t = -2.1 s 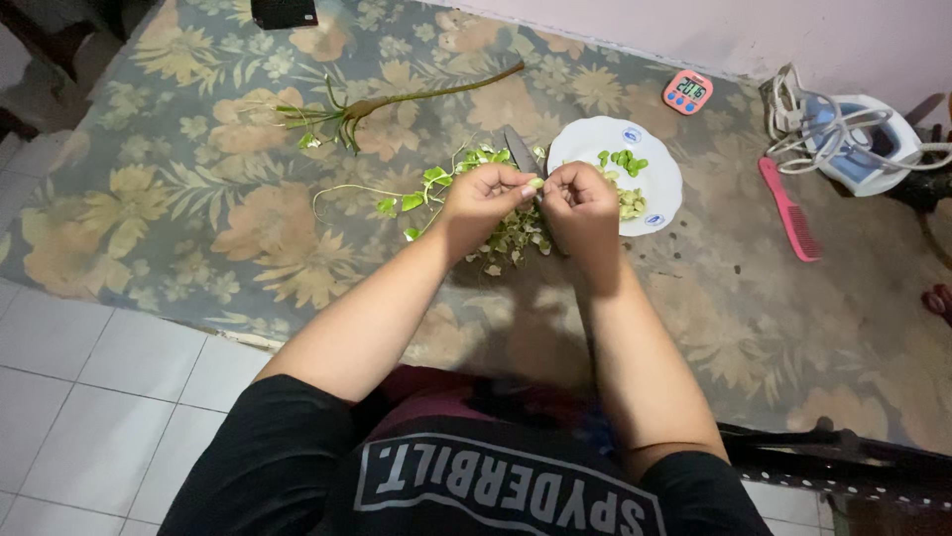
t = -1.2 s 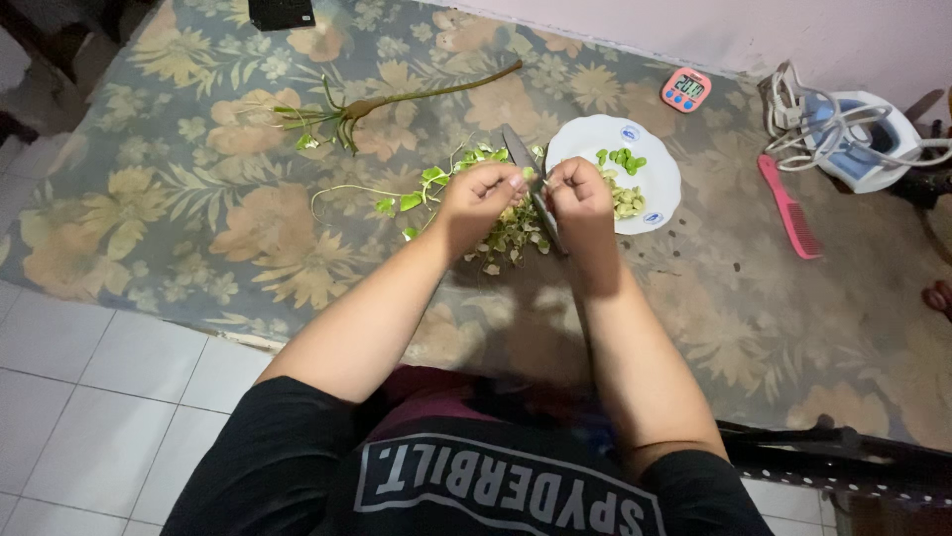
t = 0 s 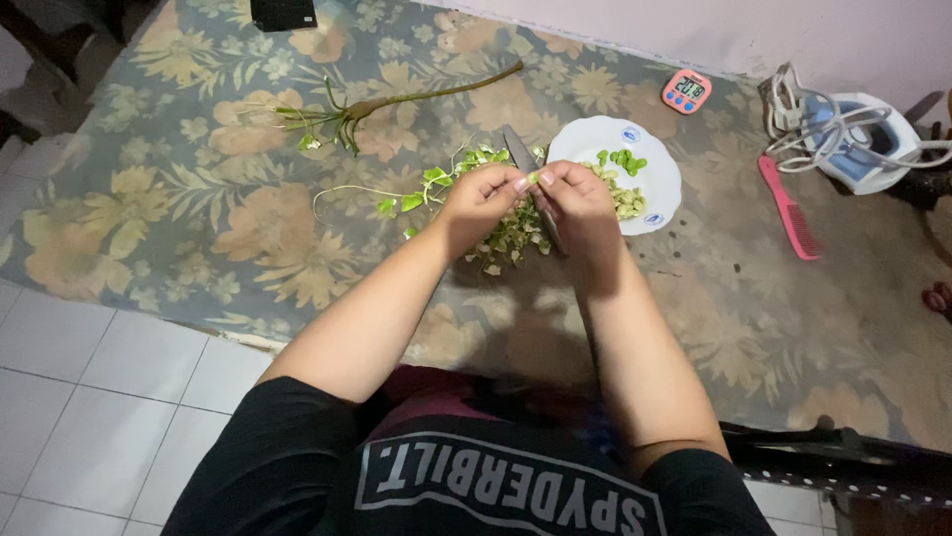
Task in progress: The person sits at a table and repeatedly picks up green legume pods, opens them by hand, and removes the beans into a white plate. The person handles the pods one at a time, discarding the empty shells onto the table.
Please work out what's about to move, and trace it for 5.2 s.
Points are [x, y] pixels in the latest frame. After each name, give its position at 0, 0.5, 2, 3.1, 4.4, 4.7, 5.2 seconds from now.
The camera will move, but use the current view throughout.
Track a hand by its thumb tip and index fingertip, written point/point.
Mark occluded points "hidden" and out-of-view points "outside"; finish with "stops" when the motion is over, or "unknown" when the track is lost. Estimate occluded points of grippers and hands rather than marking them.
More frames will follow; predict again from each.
pale green bean: [533, 177] [531, 175] [533, 179] [517, 166] [678, 146] [662, 148] hidden
left hand: [520, 187]/[526, 191] [519, 179]/[521, 173] [521, 183]/[526, 174] [503, 163]/[511, 155] [508, 163]/[515, 155] [505, 158]/[512, 157] [506, 154]/[515, 155]
right hand: [547, 174]/[540, 181] [542, 178]/[544, 181] [546, 176]/[542, 181] [547, 174]/[545, 180] [685, 152]/[687, 148] [666, 149]/[671, 153] [651, 187]/[654, 189]

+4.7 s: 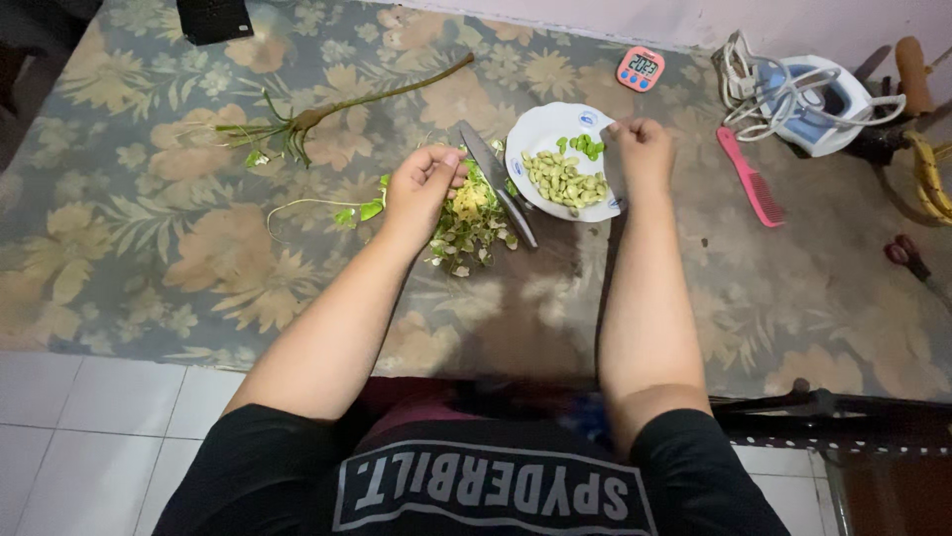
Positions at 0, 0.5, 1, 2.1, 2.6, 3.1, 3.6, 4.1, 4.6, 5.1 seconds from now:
pale green bean: hidden hidden [528, 152] [480, 182] [480, 186] [483, 184] [485, 182] [476, 173] [472, 168] [479, 183]
left hand: [452, 159]/[459, 157] [452, 154]/[461, 155] [479, 181]/[480, 160] [474, 184]/[482, 177] [478, 191]/[478, 180] [477, 190]/[482, 179] [476, 190]/[483, 174] [470, 182]/[475, 168] [467, 177]/[472, 165] [475, 187]/[480, 179]
right hand: [616, 132]/[622, 135] [605, 170]/[609, 172] [544, 156]/[540, 154] [493, 182]/[495, 184] [494, 189]/[496, 188] [496, 187]/[496, 187] [494, 186]/[493, 184] [493, 182]/[499, 194] [495, 183]/[495, 197] [487, 178]/[489, 183]

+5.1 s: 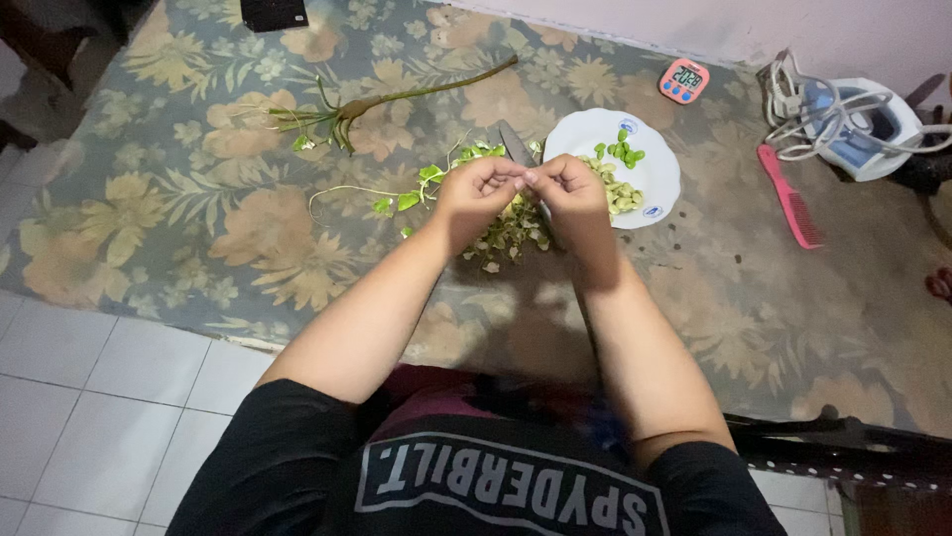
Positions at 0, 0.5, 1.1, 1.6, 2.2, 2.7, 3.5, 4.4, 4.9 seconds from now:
left hand: [519, 181]/[524, 174] [517, 177]/[524, 170] [523, 187]/[529, 179] [517, 176]/[524, 165] [513, 175]/[525, 154] [506, 165]/[509, 153] [511, 174]/[523, 162] [509, 168]/[516, 161] [511, 171]/[509, 166]
right hand: [532, 173]/[533, 179] [548, 167]/[537, 174] [545, 180]/[542, 184] [542, 177]/[539, 183] [546, 168]/[543, 173] [547, 173]/[544, 180] [535, 177]/[533, 177] [558, 163]/[554, 167] [541, 176]/[540, 180]

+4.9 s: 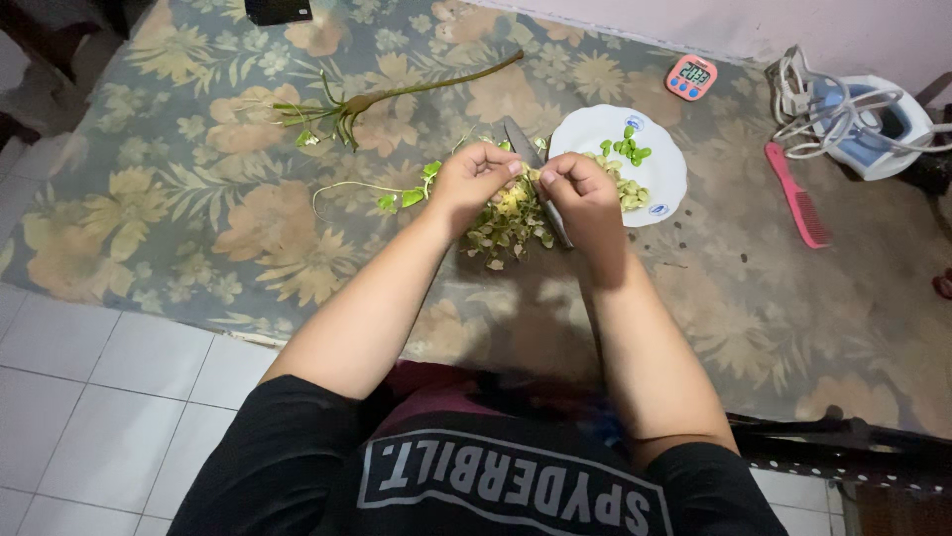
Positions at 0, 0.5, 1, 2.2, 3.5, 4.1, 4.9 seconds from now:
pale green bean: [522, 167] [507, 153] [493, 134] [660, 144] hidden hidden hidden
left hand: [514, 169]/[513, 164] [498, 147]/[498, 146] [484, 136]/[482, 128] [517, 162]/[518, 162] [525, 177]/[528, 164] [522, 181]/[522, 171] [522, 182]/[528, 175]
right hand: [544, 174]/[543, 178] [559, 169]/[553, 169] [519, 171]/[531, 169] [664, 144]/[671, 138] [546, 173]/[540, 177] [540, 182]/[544, 181] [542, 186]/[546, 186]

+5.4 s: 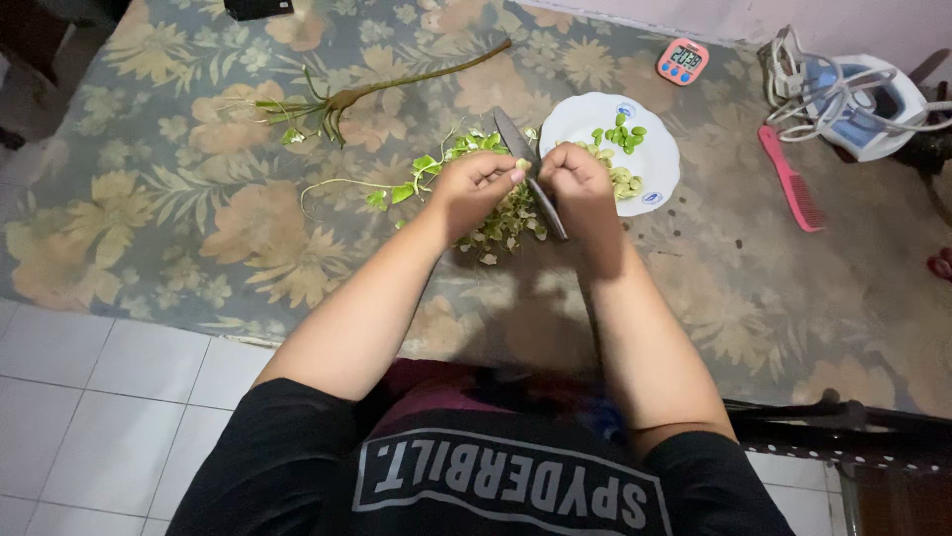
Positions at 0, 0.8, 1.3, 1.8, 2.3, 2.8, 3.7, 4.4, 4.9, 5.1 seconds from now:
left hand: [521, 175]/[522, 168] [514, 173]/[520, 175] [515, 167]/[514, 172] [517, 167]/[523, 165] [518, 165]/[526, 162] [516, 165]/[528, 164] [512, 169]/[519, 146] [517, 172]/[519, 155] [512, 167]/[519, 153] [518, 176]/[526, 159]
right hand: [548, 173]/[547, 180] [523, 174]/[522, 153] [522, 172]/[521, 162] [526, 171]/[534, 148] [526, 172]/[533, 166] [528, 170]/[532, 157] [533, 168]/[534, 169] stops

